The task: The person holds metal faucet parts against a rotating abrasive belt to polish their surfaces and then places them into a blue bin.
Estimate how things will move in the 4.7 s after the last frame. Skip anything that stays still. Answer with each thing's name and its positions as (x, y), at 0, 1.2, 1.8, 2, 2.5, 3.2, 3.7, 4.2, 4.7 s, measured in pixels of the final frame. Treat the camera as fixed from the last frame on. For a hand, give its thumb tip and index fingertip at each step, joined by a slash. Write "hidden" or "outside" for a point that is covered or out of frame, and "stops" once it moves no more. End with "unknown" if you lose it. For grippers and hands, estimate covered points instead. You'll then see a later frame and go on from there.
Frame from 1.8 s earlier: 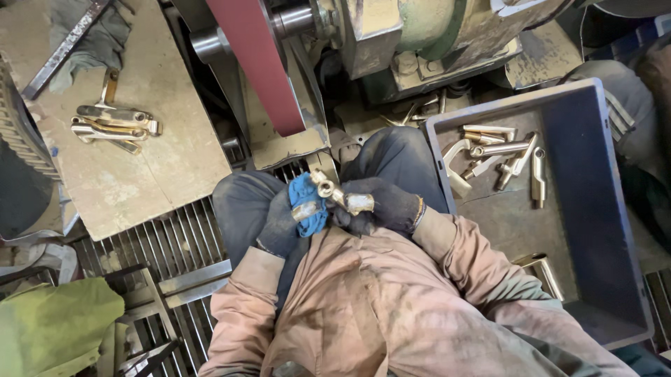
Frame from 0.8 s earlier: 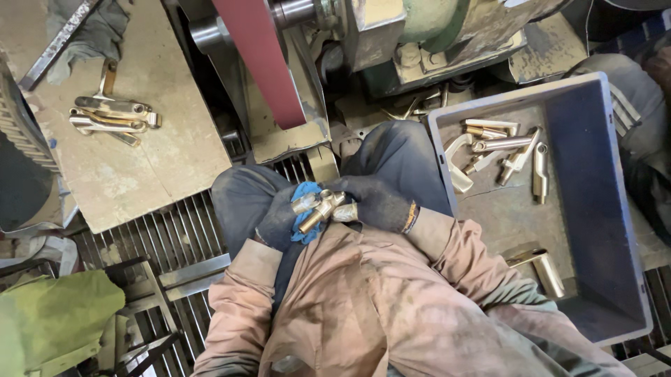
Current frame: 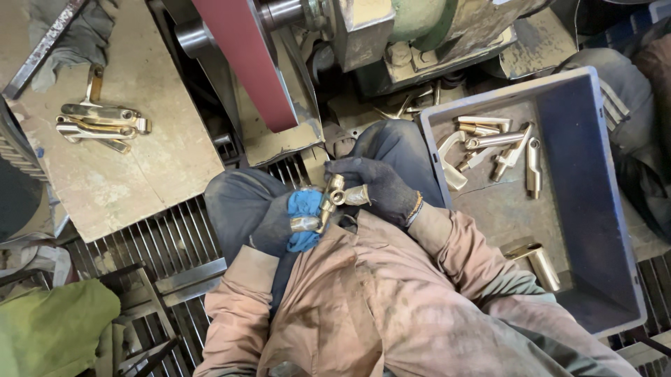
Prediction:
short brass faucet fitting with side port: (331, 200) (332, 193) (316, 144) (312, 132) (309, 127) (306, 127) (299, 133) (321, 177) (316, 180)
blue cloth: (304, 219) (308, 209) (299, 170) (297, 161) (295, 159) (292, 159) (290, 159) (299, 198) (299, 200)
left hand: (309, 222)/(315, 220) (317, 202)/(322, 190) (307, 161)/(307, 147) (304, 148)/(306, 137) (299, 139)/(299, 130) (293, 133)/(299, 136) (290, 136)/(295, 138) (311, 197)/(308, 175) (311, 201)/(309, 179)
right hand: (343, 197)/(331, 171) (337, 212)/(332, 190) (319, 155)/(313, 134) (313, 142)/(307, 120) (311, 140)/(306, 114) (302, 137)/(309, 123) (305, 139)/(302, 129) (329, 186)/(317, 162) (325, 184)/(316, 163)

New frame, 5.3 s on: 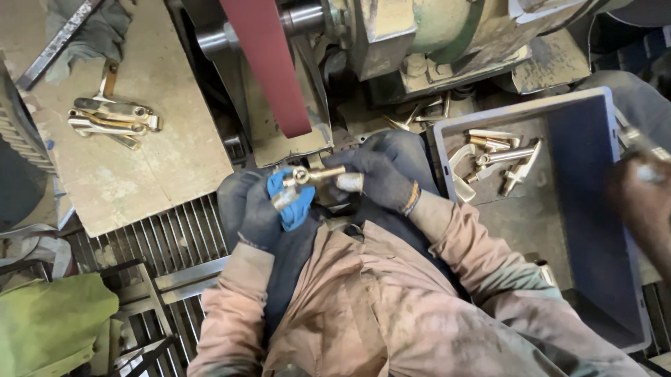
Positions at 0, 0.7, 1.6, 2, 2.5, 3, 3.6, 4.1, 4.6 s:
short brass faucet fitting with side port: (311, 175) (299, 144) (301, 146) (301, 144) (301, 146) (322, 176) (341, 185) (367, 174) (398, 172)
blue cloth: (290, 199) (285, 170) (292, 171) (292, 170) (294, 170) (311, 209) (327, 220) (326, 216) (324, 215)
left hand: (292, 190)/(297, 172) (285, 152)/(283, 141) (285, 145)/(290, 148) (286, 146)/(290, 148) (283, 141)/(290, 141) (310, 193)/(314, 191) (335, 214)/(334, 202) (334, 208)/(332, 194) (332, 206)/(329, 192)
right hand: (338, 182)/(324, 167) (322, 138)/(314, 138) (322, 127)/(316, 136) (326, 128)/(319, 132) (326, 126)/(320, 130) (349, 152)/(335, 147) (360, 174)/(347, 156) (388, 143)/(367, 137) (411, 141)/(388, 137)

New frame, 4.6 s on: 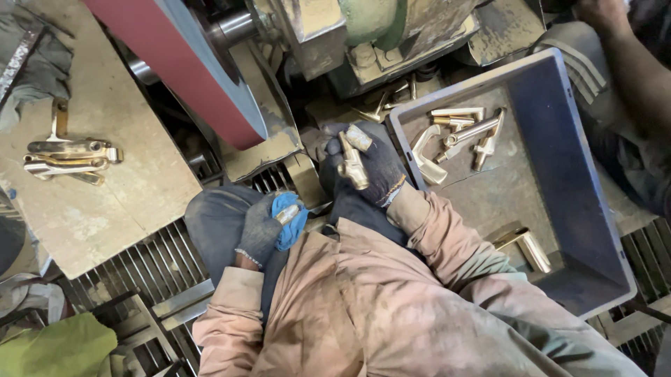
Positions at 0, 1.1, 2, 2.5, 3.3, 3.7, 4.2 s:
short brass faucet fitting with side port: (352, 163) (480, 131) (447, 120) stops
long brass faucet spout: (63, 167) (63, 167) (63, 167) (63, 167) (63, 167) (69, 175) (123, 215)
blue cloth: (288, 219) (283, 222) (277, 220) (252, 219) (108, 190) (112, 180) (150, 220)
left hand: (295, 209)/(291, 195) (288, 209)/(286, 197) (282, 207)/(282, 200) (253, 205)/(249, 194) (117, 184)/(93, 176) (123, 179)/(109, 177) (158, 217)/(145, 217)
right hand: (353, 131)/(331, 131) (498, 145)/(494, 139) (340, 163)/(337, 153) (356, 157)/(350, 149) (348, 155)/(345, 144) (346, 153)/(343, 143) (354, 156)/(348, 146)

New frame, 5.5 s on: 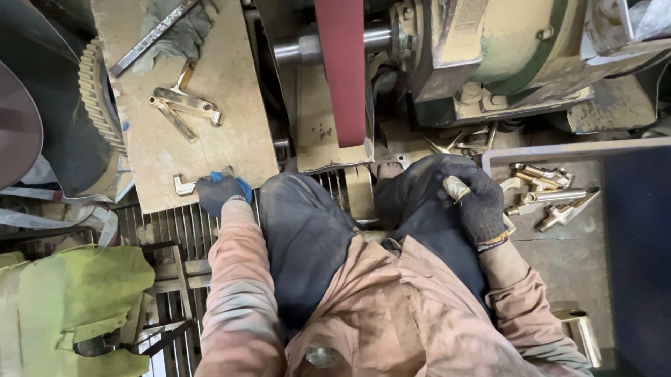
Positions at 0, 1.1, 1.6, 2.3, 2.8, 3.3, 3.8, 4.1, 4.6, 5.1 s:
long brass faucet spout: (199, 184) (273, 212) (367, 227) (386, 193) (361, 204) (340, 153) (337, 138) (336, 135) (340, 135) (342, 141)
blue cloth: (237, 185) (253, 252) (316, 238) (284, 219) (324, 211) (312, 163) (314, 150) (315, 148) (318, 146) (318, 153)
left hand: (229, 170)/(218, 181) (257, 240)/(249, 228) (333, 248)/(329, 236) (291, 222)/(282, 206) (333, 217)/(335, 193) (317, 155)/(317, 138) (315, 138)/(315, 125) (317, 132)/(317, 122) (321, 127)/(320, 122) (320, 141)/(321, 129)
right hand: (449, 181)/(446, 170) (443, 188)/(440, 176) (390, 213)/(373, 206) (406, 206)/(395, 185) (378, 220)/(372, 193) (353, 173)/(350, 155) (347, 163)/(347, 143) (348, 162)/(349, 148) (353, 148)/(345, 154) (355, 164)/(348, 144)

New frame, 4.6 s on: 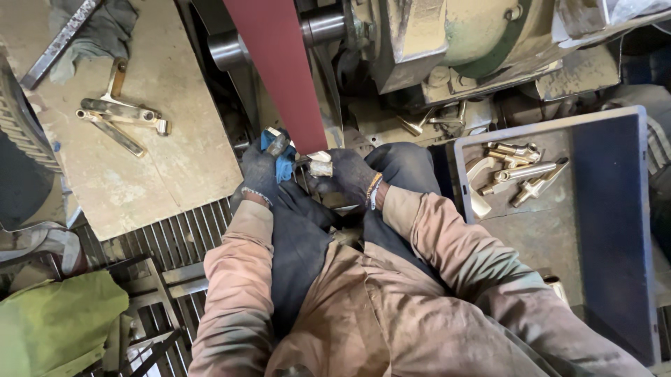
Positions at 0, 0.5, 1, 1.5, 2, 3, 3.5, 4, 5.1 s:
long brass faucet spout: (299, 150) (299, 157) (322, 204) (338, 185) (348, 155) (345, 149) (336, 149) (328, 154) (317, 154)
blue cloth: (280, 157) (279, 169) (294, 224) (305, 210) (318, 180) (318, 178) (307, 179) (308, 177) (293, 181)
left hand: (280, 137)/(279, 131) (278, 157)/(278, 142) (304, 227)/(299, 199) (312, 205)/(314, 185) (323, 165)/(327, 156) (318, 161)/(323, 153) (309, 162)/(314, 153) (306, 158)/(312, 151) (294, 167)/(292, 154)
right hand: (315, 160)/(308, 166) (319, 177)/(309, 156) (344, 208)/(334, 183) (358, 190)/(351, 172) (371, 157)/(363, 148) (369, 143)/(362, 137) (358, 143)/(352, 136) (350, 136)/(344, 137) (343, 151)/(332, 136)

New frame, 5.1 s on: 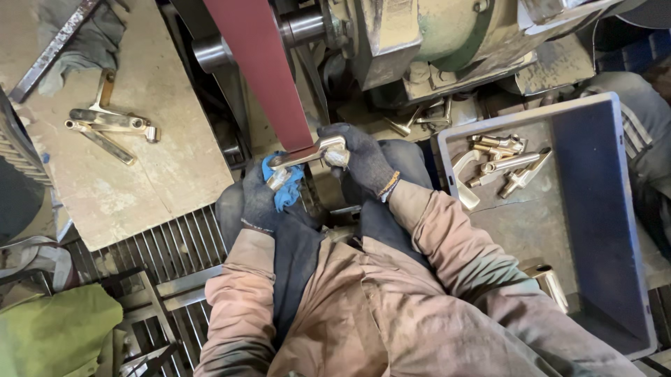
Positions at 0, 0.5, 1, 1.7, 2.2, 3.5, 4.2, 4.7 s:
long brass faucet spout: (307, 154) (305, 159) (302, 184) (314, 198) (316, 199) (319, 189) (316, 172) (397, 185)
blue cloth: (284, 182) (288, 183) (277, 201) (290, 201) (291, 203) (296, 199) (299, 190) (309, 194)
left hand: (285, 169)/(283, 156) (283, 163)/(289, 158) (277, 187)/(278, 170) (289, 186)/(294, 172) (289, 186)/(294, 174) (294, 180)/(302, 173) (296, 170)/(306, 164) (314, 186)/(320, 174)
right hand: (332, 150)/(321, 135) (323, 142)/(319, 144) (328, 196)/(314, 174) (331, 246)/(313, 215) (332, 244)/(318, 208) (335, 228)/(323, 199) (326, 173)/(319, 180) (415, 208)/(400, 203)

